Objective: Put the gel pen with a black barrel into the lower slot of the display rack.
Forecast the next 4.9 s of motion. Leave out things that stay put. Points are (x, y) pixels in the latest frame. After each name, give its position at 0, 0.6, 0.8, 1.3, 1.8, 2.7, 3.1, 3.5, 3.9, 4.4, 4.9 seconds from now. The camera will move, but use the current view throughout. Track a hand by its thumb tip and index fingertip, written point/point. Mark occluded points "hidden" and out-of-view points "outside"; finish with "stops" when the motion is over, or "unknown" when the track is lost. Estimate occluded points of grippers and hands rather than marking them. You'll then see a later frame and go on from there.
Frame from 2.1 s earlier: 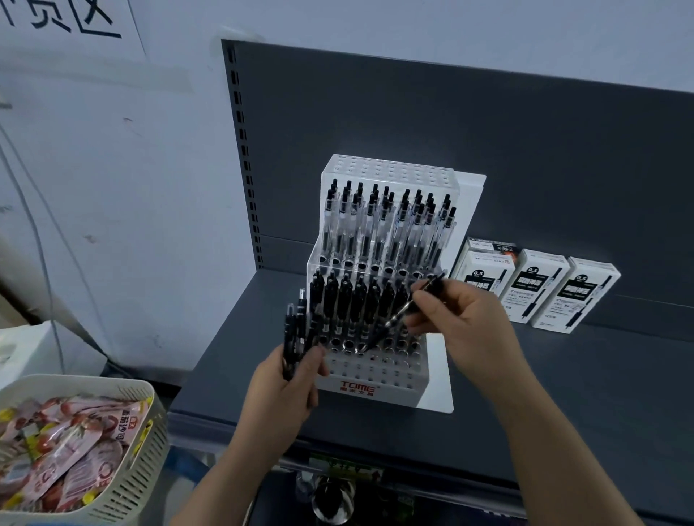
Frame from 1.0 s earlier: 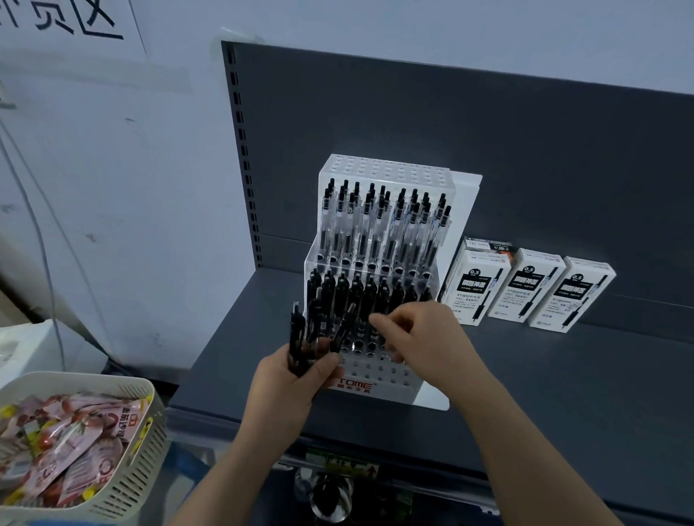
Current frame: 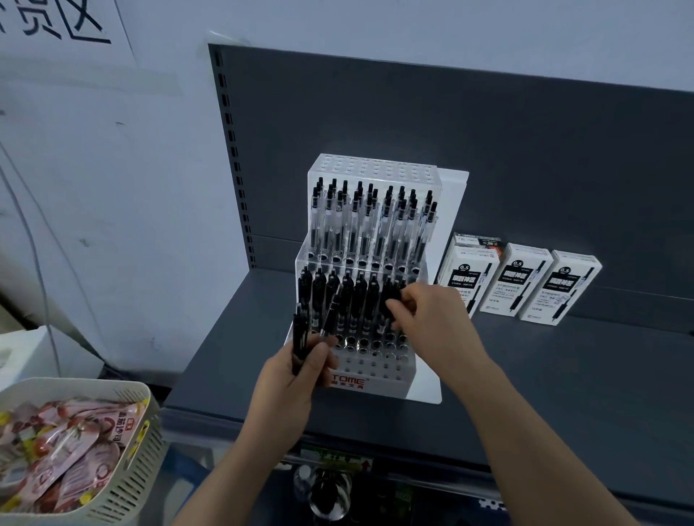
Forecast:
bunch of black gel pens: (304, 337) (324, 338) hidden hidden hidden hidden hidden hidden hidden hidden hidden
black gel pen: (330, 320) (355, 324) (379, 325) (426, 300) (409, 304) hidden hidden hidden hidden hidden hidden
black gel pen: hidden (323, 339) (342, 341) (311, 323) (336, 324) (429, 304) (413, 315) hidden hidden hidden hidden
left hand: (320, 345)/(336, 345) (346, 349)/(357, 352) (361, 354)/(373, 353) (323, 333)/(313, 361) (332, 345)/(345, 346) (352, 332)/(350, 323) (357, 336)/(354, 330) (470, 363)/(461, 352) outside outside outside
right hand: (388, 295)/(400, 313) (377, 312)/(379, 327) (384, 325)/(385, 325) (435, 291)/(434, 288) (398, 307)/(407, 318) (439, 291)/(436, 288) (416, 318)/(419, 324) (529, 356)/(537, 327) outside outside outside

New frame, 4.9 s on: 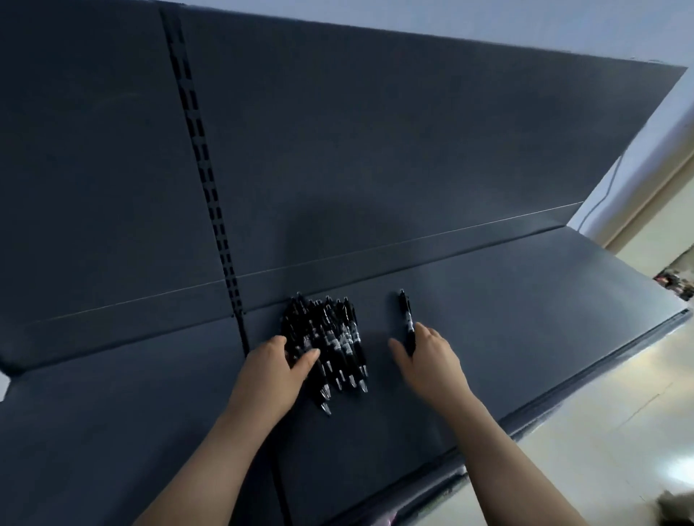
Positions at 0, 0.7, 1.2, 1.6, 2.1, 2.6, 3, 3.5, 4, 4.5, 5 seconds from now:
black gel pen: (408, 319) (360, 315) hidden hidden hidden hidden hidden hidden hidden hidden hidden
bunch of black gel pens: hidden (311, 341) (297, 343) (290, 348) (271, 339) outside hidden hidden hidden hidden hidden
bunch of black gel pens: hidden (363, 338) (361, 335) (368, 332) (362, 308) (88, 451) hidden hidden hidden hidden hidden
left hand: (317, 347)/(287, 337) (332, 332)/(324, 346) (311, 340)/(314, 350) (305, 349)/(305, 358) (282, 338)/(291, 344) outside unknown
right hand: (392, 339)/(409, 343) (349, 333)/(386, 338) (343, 330)/(378, 326) (357, 337)/(382, 325) (349, 307)/(374, 313) (67, 458)/(123, 457) unknown

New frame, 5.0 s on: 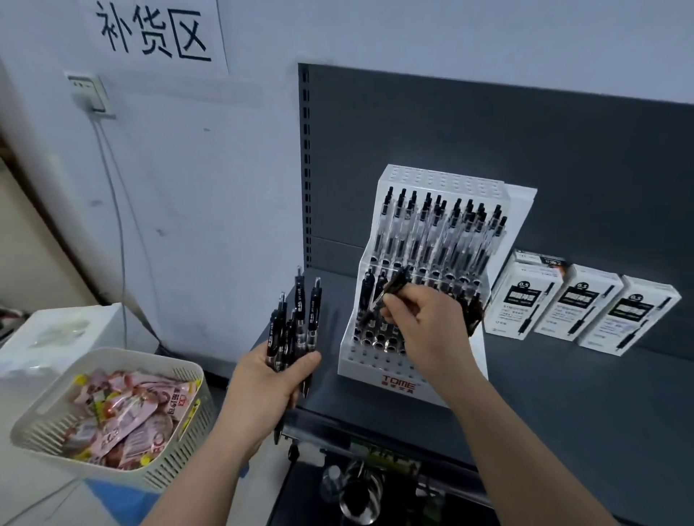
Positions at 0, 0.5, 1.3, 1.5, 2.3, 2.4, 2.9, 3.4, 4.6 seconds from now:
bunch of black gel pens: (292, 336) (281, 335) (298, 333) (301, 333) (287, 339) (292, 340) (298, 340) (300, 338) (331, 337)
black gel pen: (384, 296) (362, 320) hidden hidden hidden hidden hidden hidden hidden
black gel pen: hidden hidden (400, 304) (394, 299) (374, 319) hidden hidden hidden hidden
black gel pen: hidden hidden (316, 308) (319, 308) (326, 319) (333, 322) (414, 309) (397, 303) hidden
left hand: (317, 352)/(302, 365) (305, 351)/(302, 359) (326, 345)/(315, 370) (327, 348)/(327, 354) (327, 358)/(316, 353) (334, 363)/(322, 358) (314, 352)/(330, 354) (321, 340)/(328, 349) (348, 358)/(356, 349)
right hand: (388, 294)/(384, 311) (364, 305)/(378, 330) (406, 300)/(400, 290) (399, 294)/(401, 307) (372, 306)/(390, 329) (373, 302)/(389, 332) (429, 291)/(422, 299) (401, 300)/(410, 320) (392, 320)/(389, 325)

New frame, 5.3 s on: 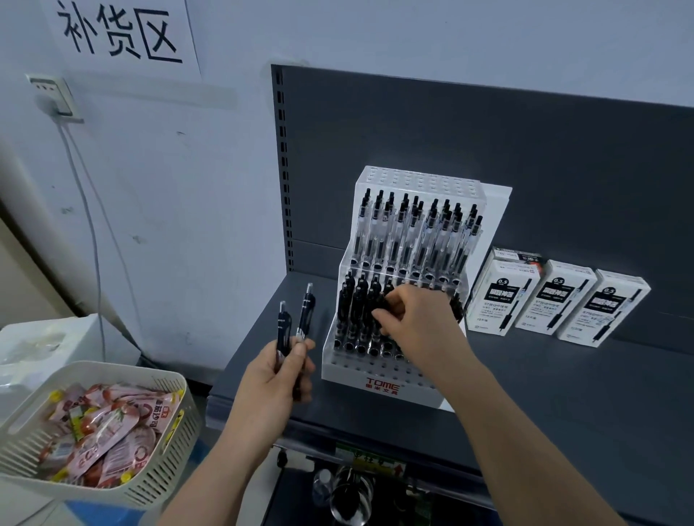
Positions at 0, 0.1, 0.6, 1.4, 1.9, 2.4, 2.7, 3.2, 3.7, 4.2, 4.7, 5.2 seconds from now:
bunch of black gel pens: (292, 331) (294, 332) (326, 351) hidden hidden hidden hidden hidden hidden hidden hidden hidden
black gel pen: (305, 317) (308, 318) (356, 341) (406, 312) hidden hidden hidden hidden hidden hidden hidden hidden
black gel pen: (283, 334) (284, 336) (326, 349) (304, 334) (350, 347) (437, 313) (411, 319) hidden hidden hidden hidden hidden
left hand: (299, 345)/(316, 346) (304, 346)/(317, 345) (344, 365)/(349, 374) (307, 344)/(313, 357) (343, 362)/(351, 357) (342, 350)/(342, 335) (338, 355)/(337, 339) (411, 366)/(405, 351) outside outside outside outside
right hand: (373, 306)/(381, 303) (375, 307)/(386, 312) (360, 322)/(370, 331) (406, 308)/(413, 311) (381, 332)/(385, 340) (448, 299)/(447, 293) (408, 314)/(414, 316) (474, 358)/(482, 336) outside outside outside outside

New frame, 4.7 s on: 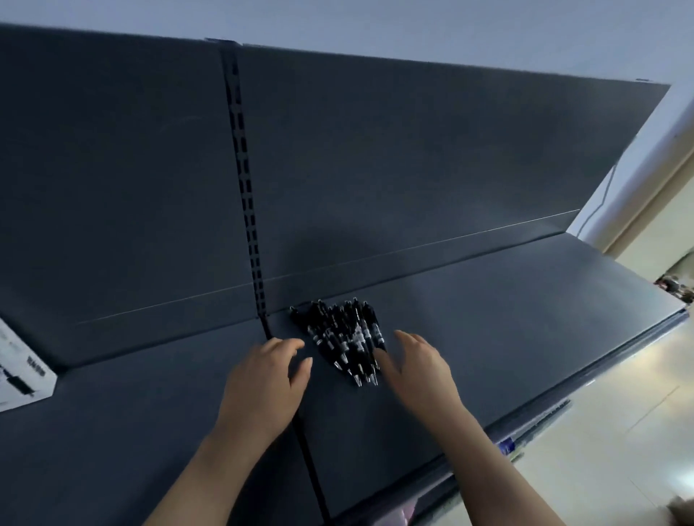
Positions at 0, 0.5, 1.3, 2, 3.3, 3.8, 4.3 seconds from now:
bunch of black gel pens: hidden (319, 329) (331, 320) (303, 327) hidden hidden hidden
bunch of black gel pens: hidden (383, 330) (387, 333) (386, 313) hidden hidden hidden
left hand: (309, 351)/(304, 334) (345, 325)/(303, 312) (347, 318)/(334, 336) (317, 335)/(329, 340) unknown
right hand: (379, 348)/(395, 338) (369, 320)/(378, 314) (376, 323)/(398, 312) (374, 305)/(388, 309) unknown

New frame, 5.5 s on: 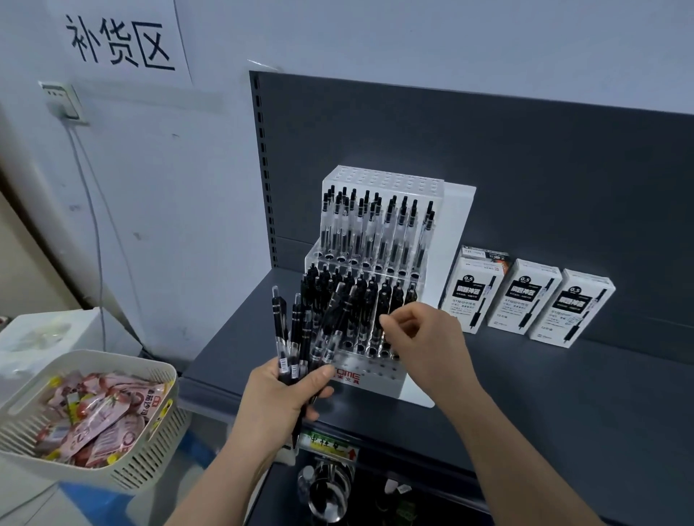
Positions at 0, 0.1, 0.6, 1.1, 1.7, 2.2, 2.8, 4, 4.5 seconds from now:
bunch of black gel pens: (304, 342) (315, 347) (335, 348) (295, 334) (297, 342) (324, 353) (300, 336) (290, 323) (237, 309)
black gel pen: (342, 322) (358, 333) (373, 337) (407, 310) (393, 318) hidden hidden hidden hidden
black gel pen: hidden hidden hidden (316, 319) (337, 333) (402, 347) (421, 314) hidden hidden
black gel pen: hidden hidden hidden hidden hidden hidden (323, 343) (333, 323) (311, 300)
left hand: (333, 369)/(323, 369) (346, 376)/(336, 376) (362, 370)/(358, 385) (316, 345)/(322, 346) (326, 359)/(329, 355) (351, 368)/(357, 365) (324, 352)/(345, 365) (305, 349)/(315, 353) (249, 328)/(260, 339)
right hand: (383, 314)/(386, 326) (370, 319)/(372, 326) (381, 337)/(389, 315) (416, 300)/(422, 297) (393, 318)/(398, 328) (419, 323)/(415, 324) (414, 306)/(419, 305) (343, 305)/(337, 303) (323, 289)/(328, 278)

